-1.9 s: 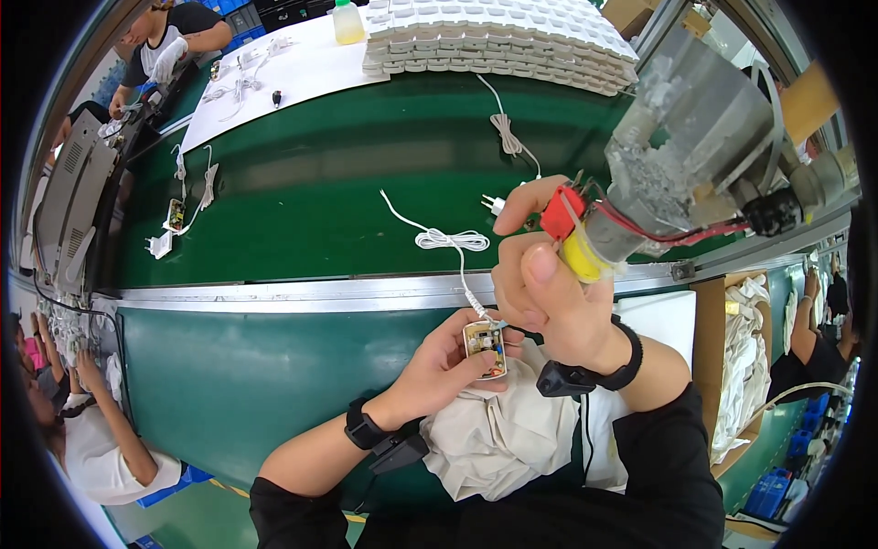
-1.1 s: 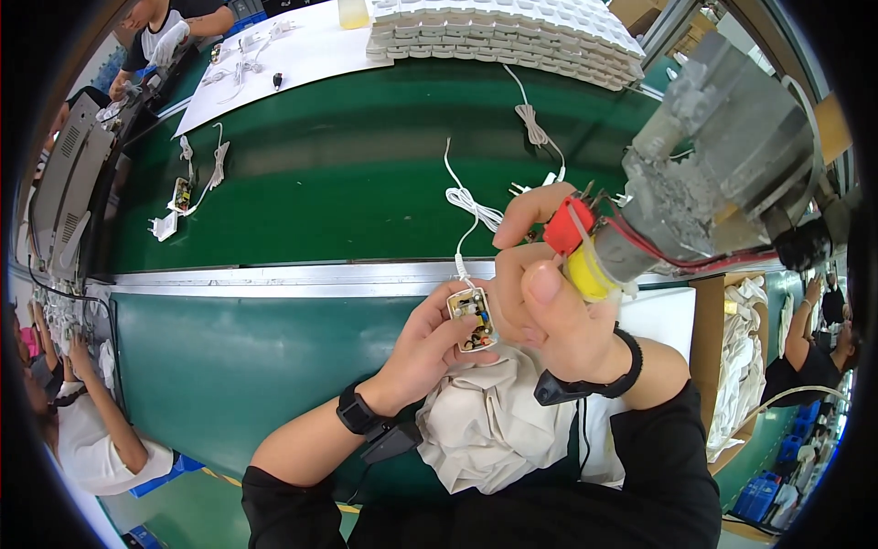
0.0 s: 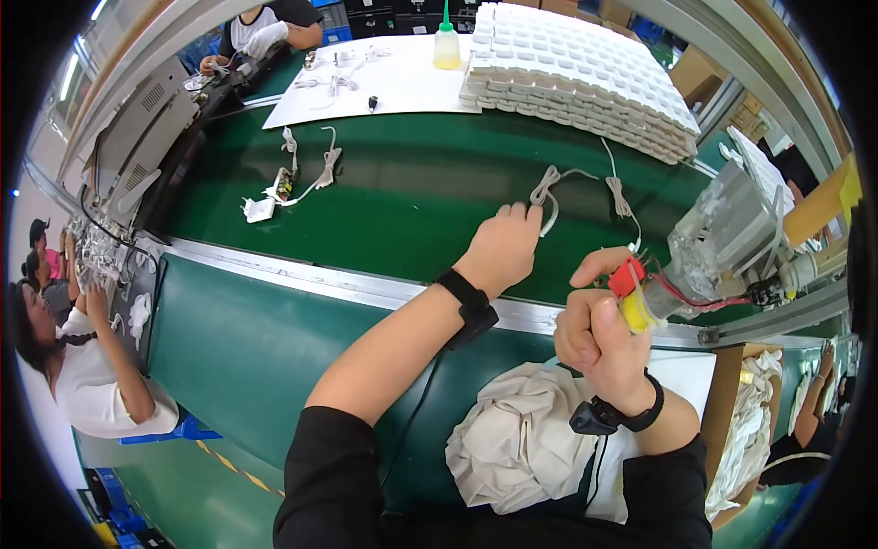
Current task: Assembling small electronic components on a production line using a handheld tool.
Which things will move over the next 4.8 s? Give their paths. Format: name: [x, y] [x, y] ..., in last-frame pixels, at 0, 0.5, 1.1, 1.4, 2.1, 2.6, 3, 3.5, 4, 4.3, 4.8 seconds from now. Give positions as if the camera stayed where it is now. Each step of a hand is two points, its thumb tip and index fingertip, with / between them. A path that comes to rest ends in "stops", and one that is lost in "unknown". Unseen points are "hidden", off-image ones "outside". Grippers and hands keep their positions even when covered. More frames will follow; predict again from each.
glue dispenser with red trigger and yellow collar: [664, 292] [647, 293] [655, 288] [667, 263] [662, 264] [657, 286] [660, 289] [650, 298] [652, 292] [650, 300] [674, 319]
open white power adapter with cable: [566, 277] [568, 231] [568, 231] [568, 231] [568, 231] [568, 231] [568, 231] [568, 231] [568, 231] [568, 231] hidden
open white power adapter with cable: [258, 210] [313, 211] [427, 218] [521, 325] [537, 359] [526, 342] [531, 340] [537, 301] [542, 240] [552, 240] [573, 238]
open white power adapter with cable: [283, 184] [283, 184] [283, 184] [283, 184] [283, 184] [283, 184] [283, 184] [283, 184] [283, 184] [283, 184] [374, 178]
left hand: [536, 244]/[538, 216] [284, 207]/[277, 184] [413, 212]/[429, 221] [510, 312]/[526, 307] [540, 374]/[553, 341] [526, 349]/[538, 324] [527, 344]/[540, 323] unknown
right hand: [612, 298]/[583, 277] [593, 299]/[572, 280] [596, 292]/[578, 276] [613, 263]/[588, 252] [598, 273]/[591, 264] [601, 287]/[590, 277] [599, 291]/[586, 279] [575, 292]/[562, 281] [586, 304]/[562, 282] [573, 306]/[553, 282] [581, 329]/[567, 296]

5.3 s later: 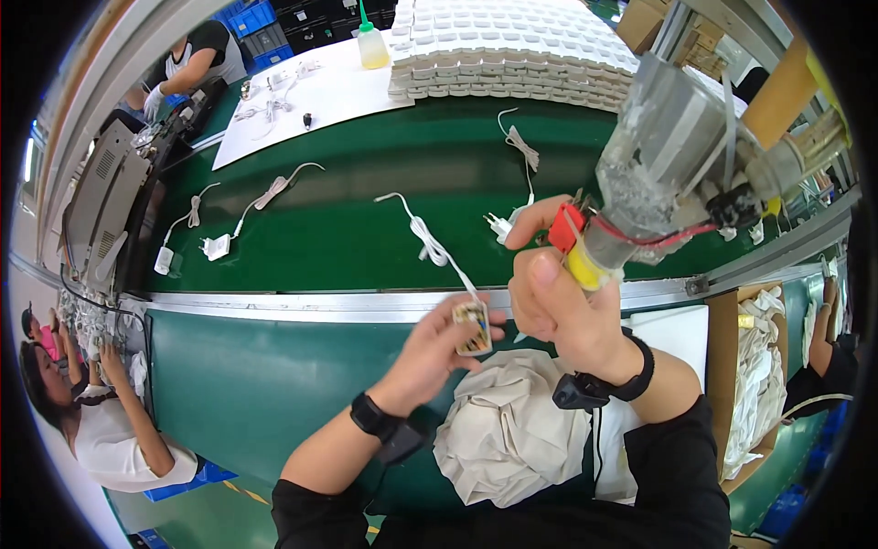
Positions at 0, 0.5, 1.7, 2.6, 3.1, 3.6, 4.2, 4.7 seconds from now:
glue dispenser with red trigger and yellow collar: [612, 237] [610, 227] [612, 238] [607, 239] [600, 243] [604, 241] [613, 210] [607, 215]
open white power adapter with cable: [472, 328] [508, 344] [509, 313] [508, 212] [499, 203] stops
open white power adapter with cable: [217, 247] [217, 247] [217, 247] [217, 247] [217, 247] [381, 237] [510, 330] [511, 328]
left hand: [469, 320]/[478, 299] [519, 354]/[526, 317] [503, 317]/[516, 294] [524, 238]/[522, 203] [325, 224]/[323, 200] [370, 220]/[390, 224] [517, 338]/[521, 309] [522, 345]/[527, 312]
right hand: [533, 256]/[521, 242] [540, 250]/[536, 238] [547, 259]/[539, 245] [546, 259]/[527, 248] [523, 266]/[514, 251] [527, 265]/[515, 251] [545, 226]/[530, 217] [538, 234]/[531, 221]

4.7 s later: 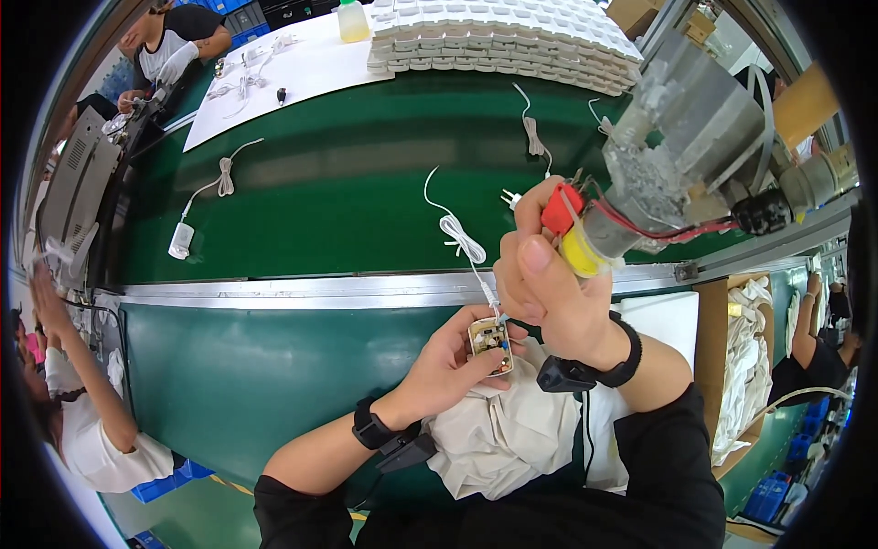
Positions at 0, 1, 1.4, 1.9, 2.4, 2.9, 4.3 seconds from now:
glue dispenser with red trigger and yellow collar: [615, 222] [619, 245] [615, 261] [625, 243] [613, 246] [593, 256] [621, 233]
open white power adapter with cable: [490, 346] [474, 325] [486, 328] [482, 308] [449, 193] [450, 201] [450, 201]
open white power adapter with cable: [181, 240] [181, 240] [181, 240] [181, 240] [181, 240] [207, 236] [486, 356]
left hand: [502, 353]/[508, 315] [478, 323]/[488, 293] [479, 320]/[499, 293] [481, 295]/[497, 268] [467, 211]/[460, 175] [218, 243]/[204, 242] [490, 345]/[495, 312]
right hand: [528, 243]/[519, 222] [523, 273]/[520, 250] [521, 278]/[510, 251] [547, 261]/[518, 232] [516, 272]/[490, 243] [486, 286]/[475, 255] [535, 247]/[513, 225]

